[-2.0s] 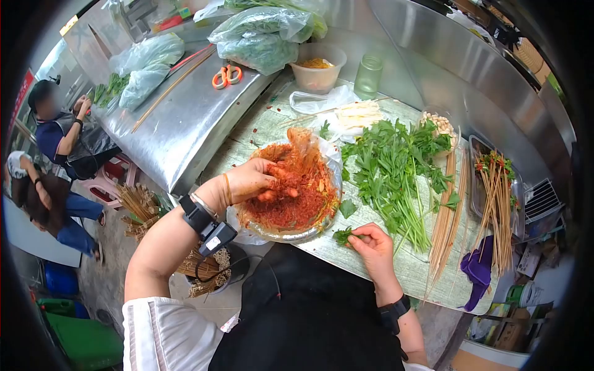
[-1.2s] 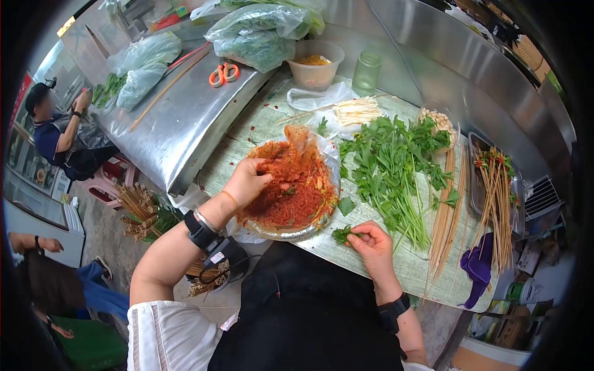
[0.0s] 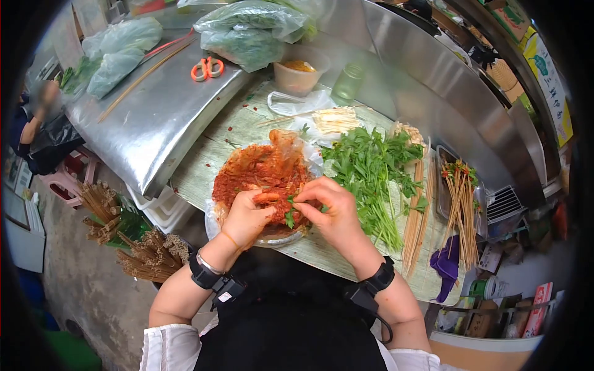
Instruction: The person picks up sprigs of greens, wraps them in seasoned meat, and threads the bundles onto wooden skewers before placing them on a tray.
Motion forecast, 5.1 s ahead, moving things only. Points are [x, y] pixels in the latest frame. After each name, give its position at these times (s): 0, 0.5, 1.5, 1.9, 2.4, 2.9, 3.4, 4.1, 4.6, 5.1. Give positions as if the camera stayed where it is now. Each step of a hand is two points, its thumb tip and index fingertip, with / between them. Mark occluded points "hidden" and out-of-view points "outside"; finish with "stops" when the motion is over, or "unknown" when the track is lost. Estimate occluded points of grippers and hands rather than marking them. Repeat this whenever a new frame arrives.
small leafy green sprig: [291, 213] [297, 204] [287, 177] [287, 191] [294, 199] [293, 194] [284, 182] [287, 181] [292, 185] [290, 177]
red seasoned meat slice: [278, 206] [282, 203] [275, 185] [271, 194] [281, 201] [279, 200] [271, 196] [276, 197] [281, 200] [279, 192]
pair of wooden skewers: hidden [425, 224] [382, 199] [385, 220] [383, 190] [395, 200] [381, 219] [378, 220] [370, 222] [364, 267]
left hand: [281, 209]/[289, 197] [279, 206]/[285, 195] [273, 186]/[272, 175] [271, 198]/[275, 183] [276, 208]/[286, 189] [276, 204]/[282, 188] [268, 193]/[272, 179] [271, 192]/[278, 180] [278, 199]/[281, 183] [276, 200]/[274, 181]
right hand: [301, 207]/[304, 200] [431, 218]/[434, 217] [347, 203]/[347, 199] [350, 206]/[333, 208] [372, 180]/[354, 187] [375, 185]/[357, 191] [371, 206]/[352, 203] [366, 205]/[350, 204] [359, 206]/[344, 207] [327, 226]/[320, 222]

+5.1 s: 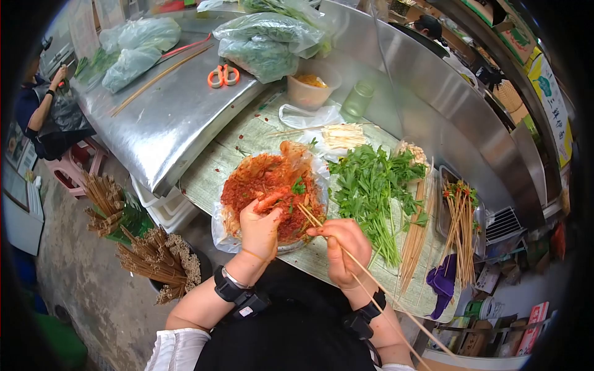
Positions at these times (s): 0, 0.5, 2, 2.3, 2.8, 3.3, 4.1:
small leafy green sprig: [298, 187] [290, 182] [293, 188] [286, 182] [428, 178] [470, 194] hidden
red seasoned meat slice: [286, 201] [279, 195] [283, 200] [277, 194] [428, 188] [470, 199] hidden
pair of wooden skewers: [363, 275] [346, 279] [330, 273] [328, 258] [453, 252] [467, 240] hidden
left hand: [283, 209]/[282, 190] [276, 202]/[275, 183] [275, 204]/[276, 188] [271, 201]/[272, 184] [269, 196]/[266, 172] [266, 200]/[270, 181] [274, 204]/[280, 186]
right hand: [330, 235]/[325, 231] [310, 227]/[307, 222] [315, 233]/[309, 219] [315, 253]/[310, 244] [456, 251]/[452, 241] [477, 236]/[471, 230] [399, 217]/[399, 215]

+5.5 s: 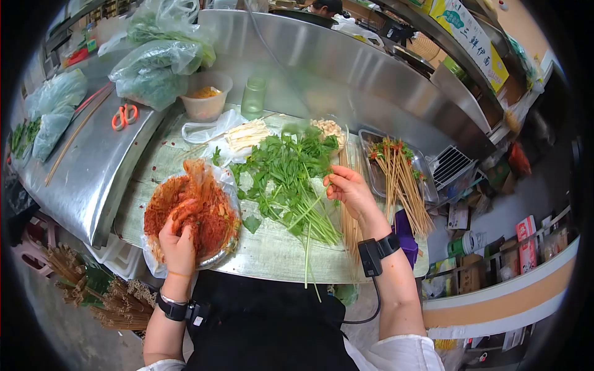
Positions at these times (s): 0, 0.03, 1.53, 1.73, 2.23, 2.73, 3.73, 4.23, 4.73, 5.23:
leafy green sprig with stem: [316, 178] [320, 170] [256, 226] [253, 227] [254, 235] [264, 250] [266, 252] [262, 251] [257, 249] [215, 236]
red seasoned meat slice: hidden hidden [234, 235] [236, 241] [219, 231] [169, 226] [179, 215] [182, 215] [189, 219] [199, 230]
right hand: [332, 174]/[326, 167] [332, 175]/[325, 169] [277, 232]/[275, 216] [270, 229]/[267, 218] [266, 231]/[266, 224] [271, 245]/[273, 239] [274, 245]/[275, 240] unknown

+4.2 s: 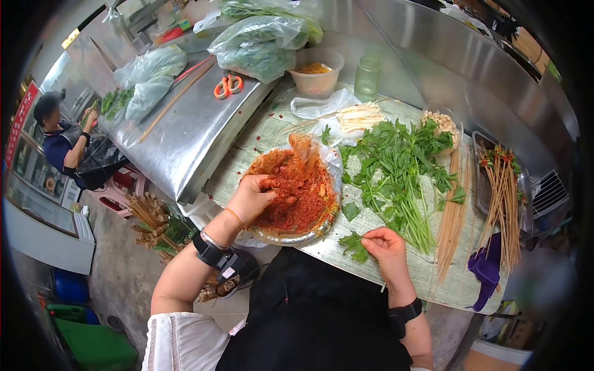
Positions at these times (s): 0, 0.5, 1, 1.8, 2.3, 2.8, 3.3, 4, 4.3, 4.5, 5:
leafy green sprig with stem: [351, 243] [347, 240] [308, 217] [318, 207] [306, 192] [312, 192] [318, 205] [308, 190] [307, 188] [306, 188] [305, 182]
red seasoned meat slice: [278, 188] [284, 193] [292, 208] [302, 203] [288, 192] [297, 194] [302, 202] [296, 194] stops
pair of wooden skewers: hidden hidden hidden [458, 217] [442, 190] [378, 233] [402, 188] [402, 224] [395, 223] [391, 224] [382, 240]
left hand: [277, 195]/[284, 190] [284, 192]/[291, 191] [293, 208]/[303, 199] [302, 205]/[309, 194] [292, 195]/[293, 181] [295, 195]/[297, 181] [299, 207]/[307, 193] [293, 194]/[296, 183] [290, 191]/[294, 181] stops

